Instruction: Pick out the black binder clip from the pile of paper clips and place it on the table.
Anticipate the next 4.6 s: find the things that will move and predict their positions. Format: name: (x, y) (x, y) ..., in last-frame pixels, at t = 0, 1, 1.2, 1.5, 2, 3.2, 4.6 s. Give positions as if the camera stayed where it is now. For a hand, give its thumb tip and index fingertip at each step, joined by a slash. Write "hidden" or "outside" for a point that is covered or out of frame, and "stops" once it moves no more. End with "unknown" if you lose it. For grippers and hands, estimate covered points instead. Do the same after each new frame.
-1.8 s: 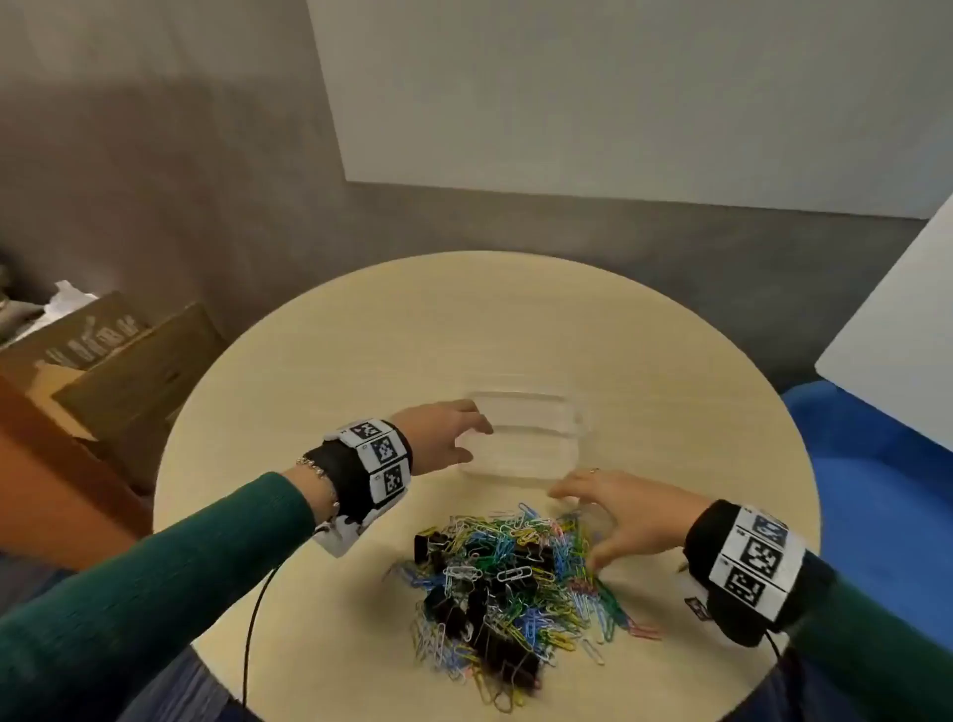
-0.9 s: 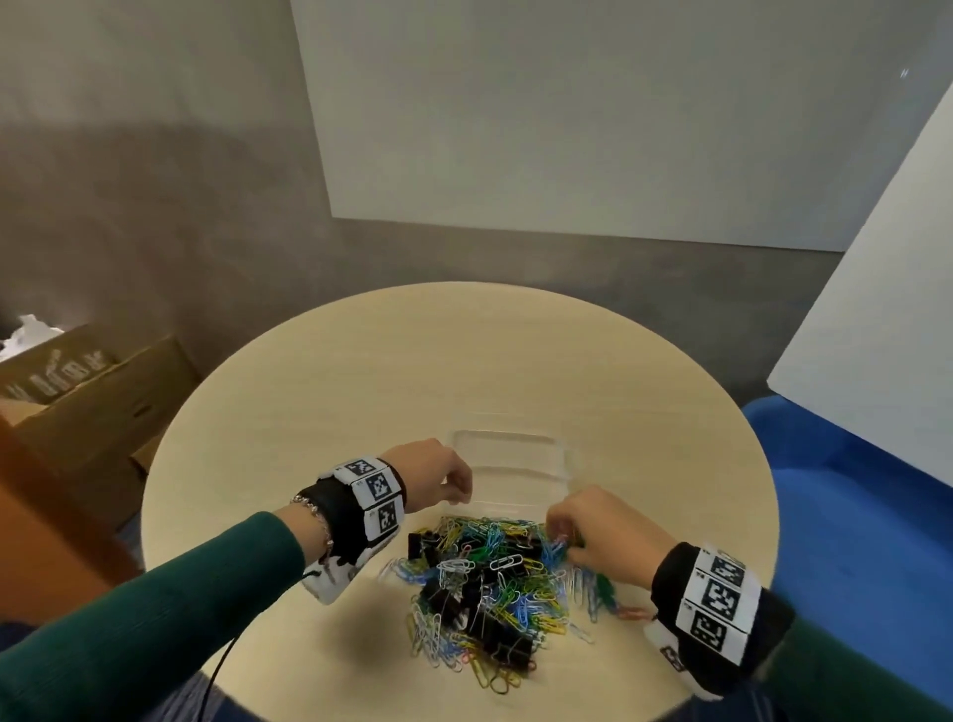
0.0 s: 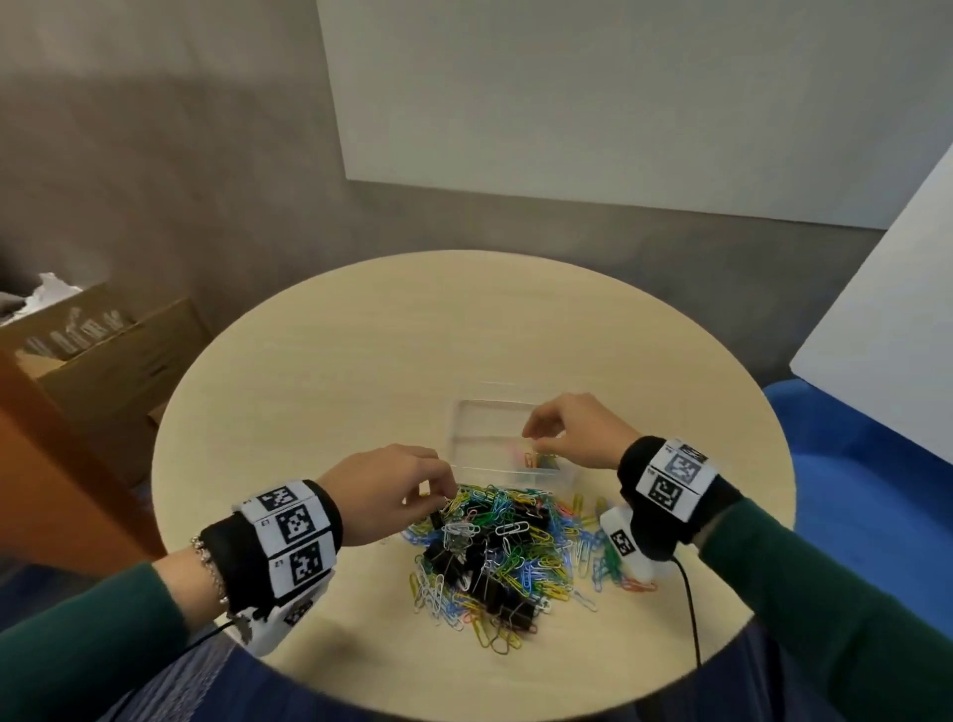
black binder clip: hidden (526, 503) (529, 482) (538, 461) (548, 444) (641, 429) hidden
left hand: (448, 492)/(456, 497) (524, 473)/(518, 479) (525, 456)/(521, 463) (531, 454)/(519, 439) (525, 437)/(537, 416) (522, 432)/(523, 437) (517, 483)/(505, 485)
right hand: (534, 444)/(526, 441) (532, 515)/(530, 476) (535, 488)/(534, 480) (546, 461)/(537, 458) (556, 441)/(546, 443) (653, 423)/(646, 427) (578, 504)/(585, 514)

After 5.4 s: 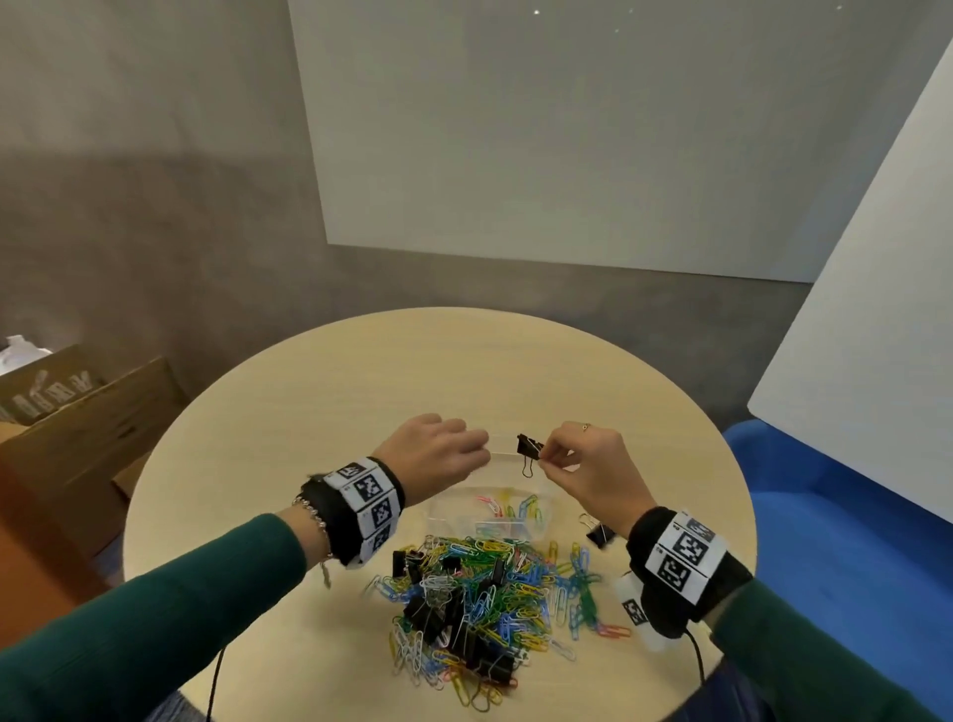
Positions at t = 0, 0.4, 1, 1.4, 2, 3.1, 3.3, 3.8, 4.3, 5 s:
black binder clip: (529, 448) (586, 454) (576, 501) stops
black binder clip: hidden (421, 449) (373, 518) stops
black binder clip: hidden hidden hidden hidden hidden (439, 547) (386, 549) (340, 588) hidden hidden
bunch of black binder clips: hidden hidden (482, 653) (482, 653) (478, 630) (535, 531) (540, 533) (533, 533) (490, 519) (493, 499)
left hand: (461, 457)/(463, 466) (423, 433)/(414, 437) (368, 513)/(376, 483) (438, 639)/(455, 584) (437, 597)/(439, 591) (443, 535)/(436, 526) (390, 524)/(390, 528) (349, 557)/(351, 555) (506, 552)/(500, 480) (488, 508)/(478, 465)
right hand: (546, 465)/(546, 465) (598, 469)/(597, 469) (579, 487)/(578, 475) (487, 664)/(479, 604) (466, 625)/(462, 609) (548, 531)/(537, 530) (552, 533)/(537, 528) (545, 539)/(524, 531) (498, 524)/(482, 519) (505, 504)/(496, 496)

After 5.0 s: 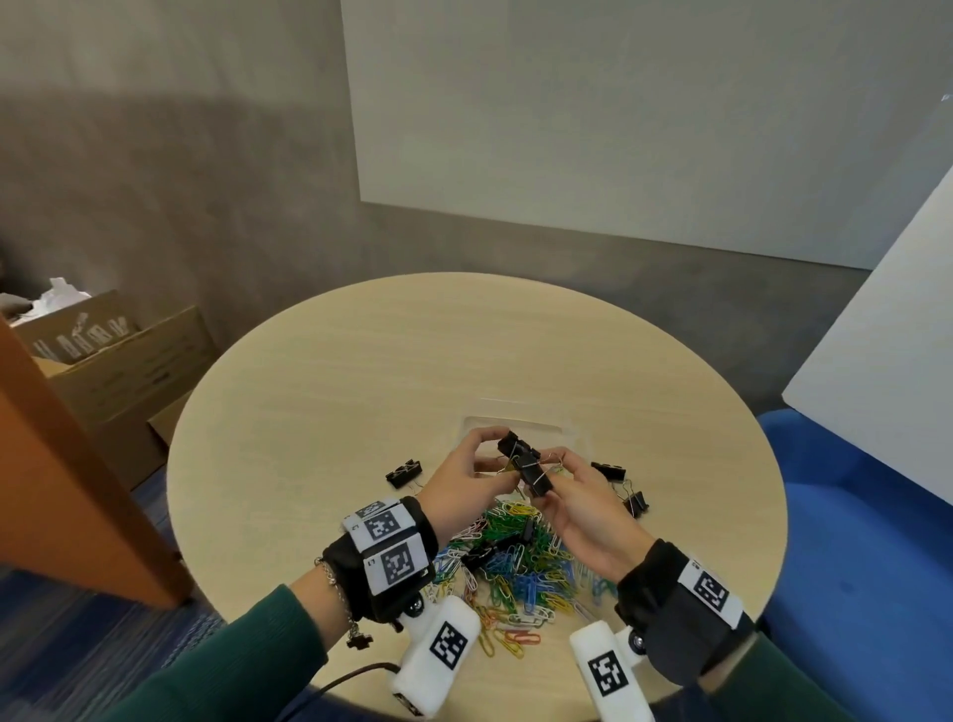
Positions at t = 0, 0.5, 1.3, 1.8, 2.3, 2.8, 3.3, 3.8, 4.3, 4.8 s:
bunch of black binder clips: (526, 463) (541, 454) (501, 461) (370, 463) (340, 495) stops
small black binder clip: hidden hidden hidden hidden (479, 522) (511, 496) (493, 428) (416, 477) hidden hidden
left hand: (520, 471)/(512, 429) (530, 476)/(526, 471) (502, 460)/(497, 471) (378, 462)/(359, 472) (349, 497)/(325, 503) (384, 469)/(363, 439) (479, 538)/(459, 497) (434, 538)/(445, 512) (427, 520)/(438, 494) (428, 507)/(447, 483)
right hand: (537, 469)/(529, 460) (549, 462)/(546, 450) (514, 470)/(507, 453) (470, 551)/(469, 532) (497, 524)/(503, 517) (523, 509)/(535, 510) (504, 437)/(518, 437) (432, 485)/(429, 481) (462, 482)/(446, 480) (481, 541)/(473, 535)

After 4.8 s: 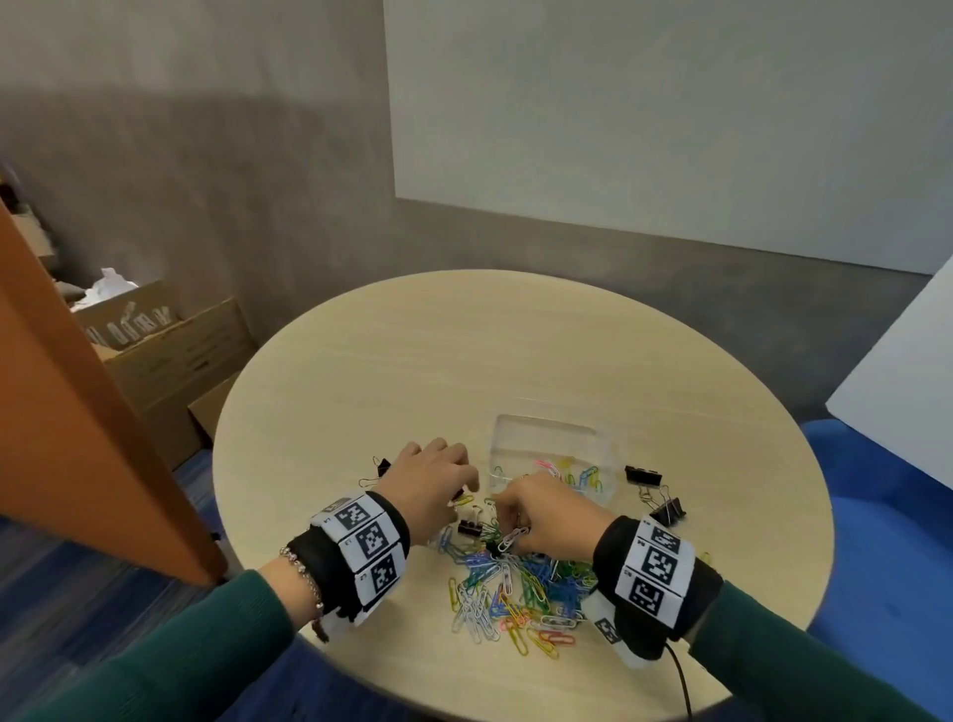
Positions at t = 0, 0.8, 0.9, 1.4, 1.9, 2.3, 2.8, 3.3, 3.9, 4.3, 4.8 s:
small black binder clip: (469, 529) (469, 529) (469, 529) (469, 529) (482, 539) (490, 542) (476, 533) (476, 533) (454, 513) stops
small black binder clip: hidden hidden hidden hidden hidden hidden (504, 553) (504, 546) (516, 529) (449, 525) (449, 525)
left hand: (462, 503)/(481, 480) (440, 628)/(425, 555) (442, 635)/(421, 565) (463, 694)/(450, 637) (460, 603)/(450, 565) (470, 645)/(454, 610) (480, 616)/(479, 540) (499, 651)/(508, 591) (487, 581)/(492, 504) (481, 577)/(449, 552) (490, 592)/(472, 538)
right hand: (514, 540)/(507, 533) (499, 524)/(463, 495) (493, 534)/(463, 494) (495, 535)/(451, 515) (488, 541)/(477, 526) (493, 542)/(491, 526) (502, 521)/(482, 504) (501, 561)/(502, 541) (513, 537)/(514, 521) (482, 500)/(477, 477) (528, 540)/(476, 540)

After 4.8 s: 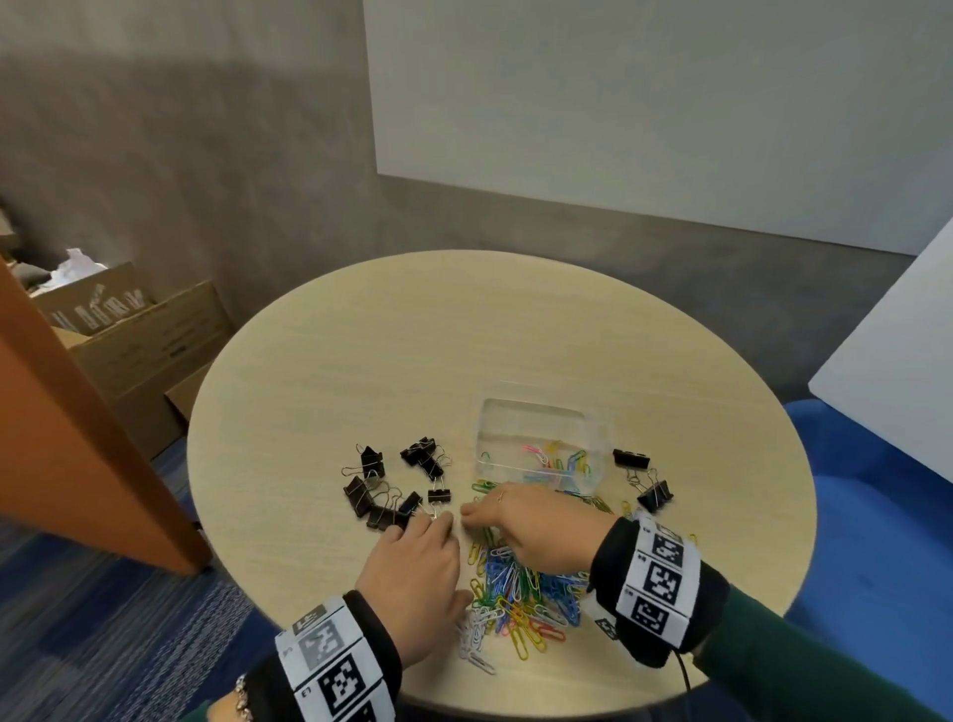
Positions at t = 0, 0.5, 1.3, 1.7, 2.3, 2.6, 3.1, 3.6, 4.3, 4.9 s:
small black binder clip: hidden hidden (561, 539) (566, 509) (574, 519) (581, 500) (679, 507) (691, 508) stops
left hand: (478, 580)/(459, 526) (472, 573)/(455, 514) (493, 637)/(467, 617) (486, 606)/(478, 599) (487, 600)/(479, 597) (489, 599)/(482, 595) (488, 602)/(481, 599) (533, 542)/(542, 523) (532, 523)/(532, 507) (541, 502)/(538, 493)
right hand: (516, 526)/(463, 527) (508, 527)/(493, 515) (544, 554)/(550, 531) (558, 516)/(566, 506) (552, 539)/(578, 516) (548, 509)/(568, 503) (662, 510)/(676, 510) (559, 538)/(539, 522) (554, 543)/(537, 533) (700, 580)/(716, 563)

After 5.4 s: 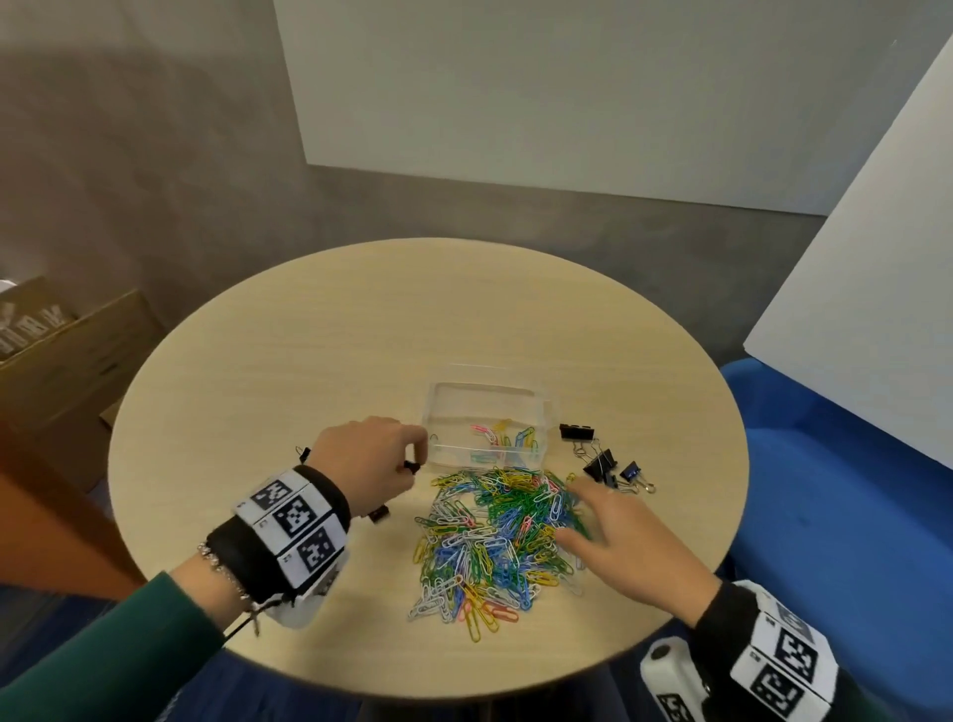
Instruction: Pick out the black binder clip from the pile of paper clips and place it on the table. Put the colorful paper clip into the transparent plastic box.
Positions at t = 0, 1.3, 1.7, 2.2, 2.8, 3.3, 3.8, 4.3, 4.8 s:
small black binder clip: (411, 466) hidden hidden (386, 498) stops
few colorful paper clips: hidden hidden hidden (567, 512) (566, 439) (513, 466) (513, 466) (513, 466) hidden
few colorful paper clips: hidden hidden hidden hidden hidden hidden (562, 525) (574, 490) (515, 461)
bunch of colorful paper clips: hidden hidden hidden hidden hidden (507, 548) (520, 559) (529, 535) (501, 525)
left hand: (416, 462)/(428, 453) (476, 523)/(498, 458) (495, 558)/(499, 476) (480, 596)/(487, 533) (477, 574)/(477, 536) (508, 574)/(515, 509) (510, 587)/(523, 517) (490, 529)/(511, 516) (510, 533)/(510, 509)
right hand: (548, 525)/(559, 467) (518, 564)/(503, 494) (562, 619)/(557, 495) (551, 527)/(548, 502) (561, 448)/(557, 439) (562, 477)/(553, 452) (551, 548)/(559, 519) (577, 497)/(574, 492) (531, 448)/(514, 446)

